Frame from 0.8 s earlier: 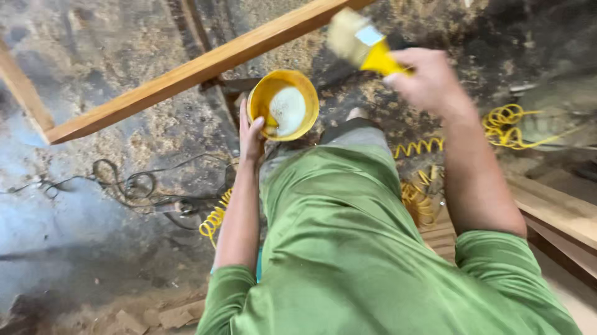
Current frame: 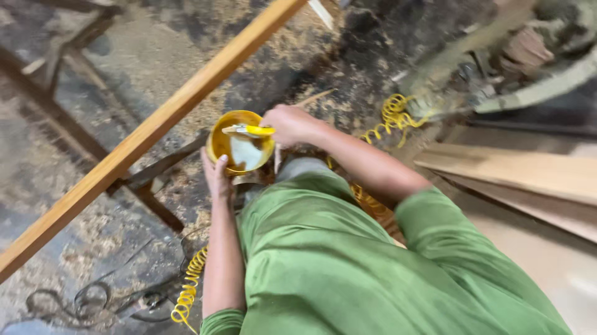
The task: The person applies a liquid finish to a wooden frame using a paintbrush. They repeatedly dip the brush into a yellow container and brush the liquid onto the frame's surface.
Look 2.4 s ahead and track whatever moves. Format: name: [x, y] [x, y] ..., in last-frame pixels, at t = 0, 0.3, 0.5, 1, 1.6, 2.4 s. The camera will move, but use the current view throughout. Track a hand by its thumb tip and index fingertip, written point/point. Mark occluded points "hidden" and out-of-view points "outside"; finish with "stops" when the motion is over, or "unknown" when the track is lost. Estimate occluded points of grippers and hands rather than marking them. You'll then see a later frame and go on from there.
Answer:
yellow plastic container: [241, 142] [232, 142] [221, 149] [215, 173] [205, 228] [214, 228]
yellow-handled paintbrush: [254, 130] [250, 119] [243, 99] [310, 32] [281, 68] [235, 97]
left hand: [225, 160]/[205, 147] [214, 163]/[198, 148] [206, 169]/[191, 151] [203, 195]/[202, 178] [196, 253]/[190, 232] [209, 255]/[203, 235]
right hand: [275, 136]/[268, 135] [268, 129]/[252, 116] [262, 113]/[250, 98] [306, 53]/[309, 40] [281, 89]/[281, 72] [246, 116]/[243, 99]

